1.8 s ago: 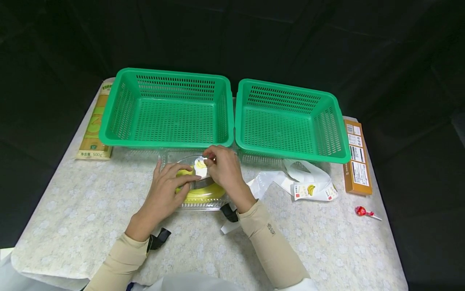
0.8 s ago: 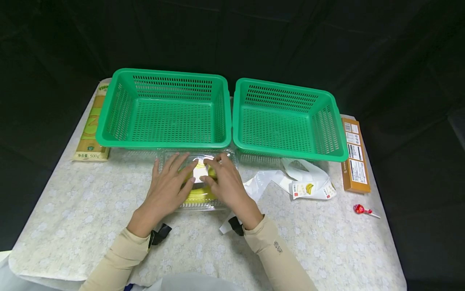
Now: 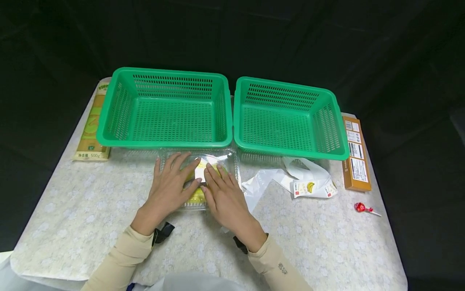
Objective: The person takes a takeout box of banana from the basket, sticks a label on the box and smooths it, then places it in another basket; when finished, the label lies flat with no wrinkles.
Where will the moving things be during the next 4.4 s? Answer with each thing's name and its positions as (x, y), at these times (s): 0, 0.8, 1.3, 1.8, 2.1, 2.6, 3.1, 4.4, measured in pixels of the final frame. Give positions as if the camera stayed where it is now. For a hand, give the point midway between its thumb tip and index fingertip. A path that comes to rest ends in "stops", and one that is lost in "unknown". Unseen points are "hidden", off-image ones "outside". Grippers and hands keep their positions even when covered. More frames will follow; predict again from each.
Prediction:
right hand: (214, 177) (213, 188) (212, 189) (209, 180) (207, 173) (207, 177) (211, 194) (250, 184)

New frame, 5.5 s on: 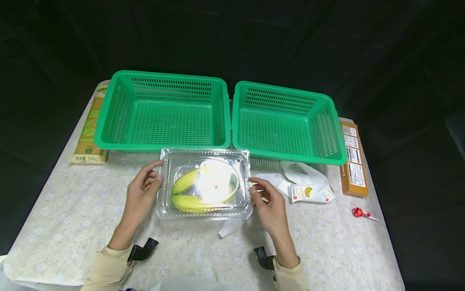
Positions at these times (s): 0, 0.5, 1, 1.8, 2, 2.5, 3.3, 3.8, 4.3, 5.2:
clear plastic takeout box of bananas: (206, 184) (208, 180) (211, 169) (215, 160) (222, 154) (224, 147) (236, 134) (242, 129) (257, 125) (274, 121)
white banana label sticker: (209, 175) (211, 173) (217, 160) (220, 153) (228, 145) (230, 134) (242, 122) (248, 119) (263, 114) (282, 111)
left hand: (174, 167) (175, 164) (174, 159) (181, 159) (188, 159) (201, 160) (216, 146) (221, 141) unknown
right hand: (257, 182) (261, 179) (271, 170) (271, 162) (277, 154) (277, 146) (286, 136) (291, 134) (304, 129) (316, 127)

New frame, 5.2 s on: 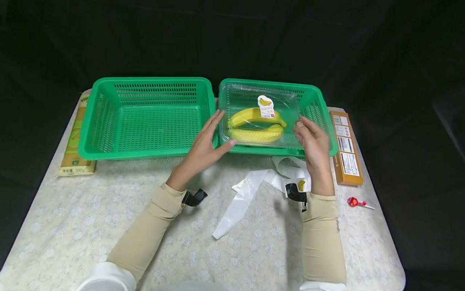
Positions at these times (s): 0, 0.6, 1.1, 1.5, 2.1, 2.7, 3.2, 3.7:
white banana label sticker: (266, 107) (267, 113) (268, 113) (266, 115) stops
left hand: (238, 126) (242, 135) (243, 136) unknown
right hand: (304, 120) (305, 125) (305, 123) (301, 123) (299, 126) stops

